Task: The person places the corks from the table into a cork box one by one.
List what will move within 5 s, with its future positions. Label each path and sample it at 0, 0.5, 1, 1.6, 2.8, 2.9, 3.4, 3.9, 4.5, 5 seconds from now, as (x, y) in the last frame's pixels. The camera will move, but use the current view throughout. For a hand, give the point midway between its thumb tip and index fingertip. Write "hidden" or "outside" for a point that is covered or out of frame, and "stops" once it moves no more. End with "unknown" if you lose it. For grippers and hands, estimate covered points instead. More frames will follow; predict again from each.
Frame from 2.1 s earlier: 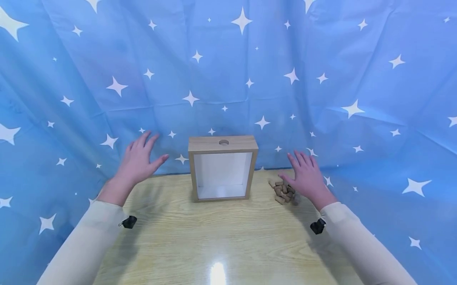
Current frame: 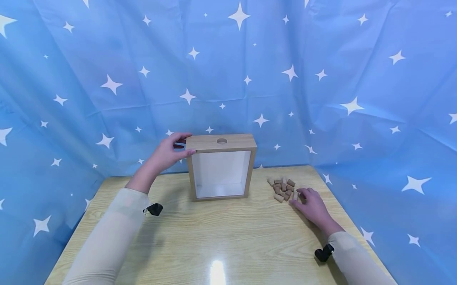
light wine cork: (295, 196) (296, 196) (297, 195) (298, 189) (287, 165) (286, 163) (281, 149) (265, 140) (247, 134) (234, 135)
right hand: (299, 196) (299, 196) (300, 195) (301, 189) (290, 165) (289, 162) (284, 147) (270, 141) (256, 137) (243, 135)

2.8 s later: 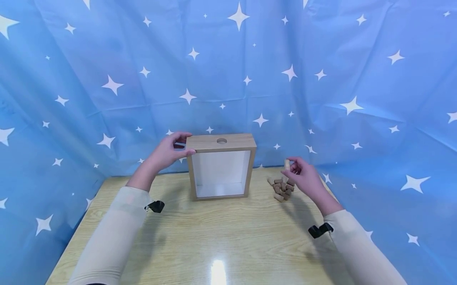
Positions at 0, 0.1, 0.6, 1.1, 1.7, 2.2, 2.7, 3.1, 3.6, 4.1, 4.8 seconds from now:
light wine cork: (287, 165) (285, 162) (280, 149) (265, 140) (247, 134) (233, 135) (224, 139) (222, 141) (222, 142) (210, 190) (210, 190)
right hand: (290, 165) (288, 162) (283, 146) (270, 141) (255, 137) (243, 135) (230, 136) (226, 137) (226, 137) (233, 138) (263, 143)

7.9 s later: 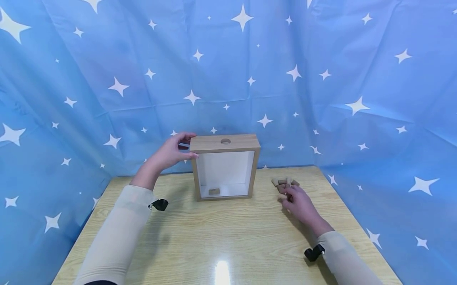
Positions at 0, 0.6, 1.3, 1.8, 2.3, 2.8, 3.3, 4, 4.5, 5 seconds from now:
tan wine cork: (282, 197) (279, 189) (279, 177) (275, 165) (275, 157) (269, 150) (257, 142) (238, 136) (229, 137) (226, 139)
right hand: (288, 196) (285, 189) (282, 178) (282, 165) (283, 157) (276, 150) (264, 142) (245, 135) (237, 135) (233, 137)

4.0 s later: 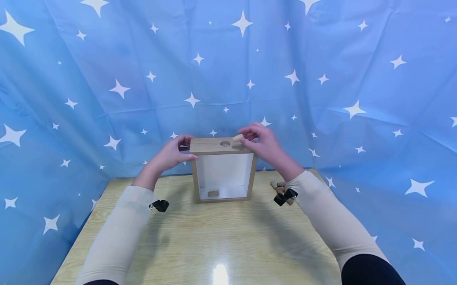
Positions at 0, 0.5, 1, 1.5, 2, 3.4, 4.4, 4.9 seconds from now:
tan wine cork: (238, 138) (229, 140) (226, 141) (225, 144) (222, 190) stops
right hand: (245, 137) (237, 137) (232, 140) (230, 140) (236, 140) (286, 182) (293, 199) (293, 200)

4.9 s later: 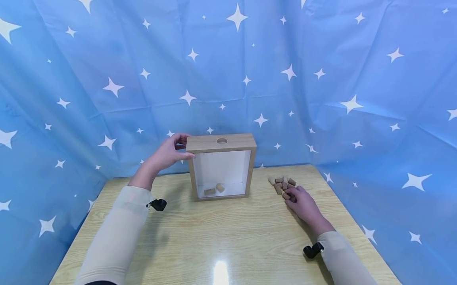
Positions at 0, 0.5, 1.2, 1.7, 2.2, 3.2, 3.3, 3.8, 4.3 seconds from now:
brown wine cork: (286, 196) (285, 197) (280, 190) (273, 182) (269, 176) (269, 160) (268, 157) (262, 141) (247, 136)
right hand: (291, 197) (291, 198) (285, 191) (280, 183) (274, 177) (274, 159) (273, 156) (265, 141) (250, 135)

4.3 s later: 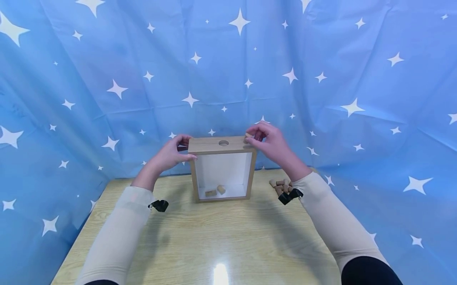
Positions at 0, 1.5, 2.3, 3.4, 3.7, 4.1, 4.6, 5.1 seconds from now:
brown wine cork: (248, 138) (224, 141) (239, 184) stops
right hand: (252, 137) (227, 139) (254, 142) (287, 173) (292, 180) (295, 189) (295, 195) (296, 196)

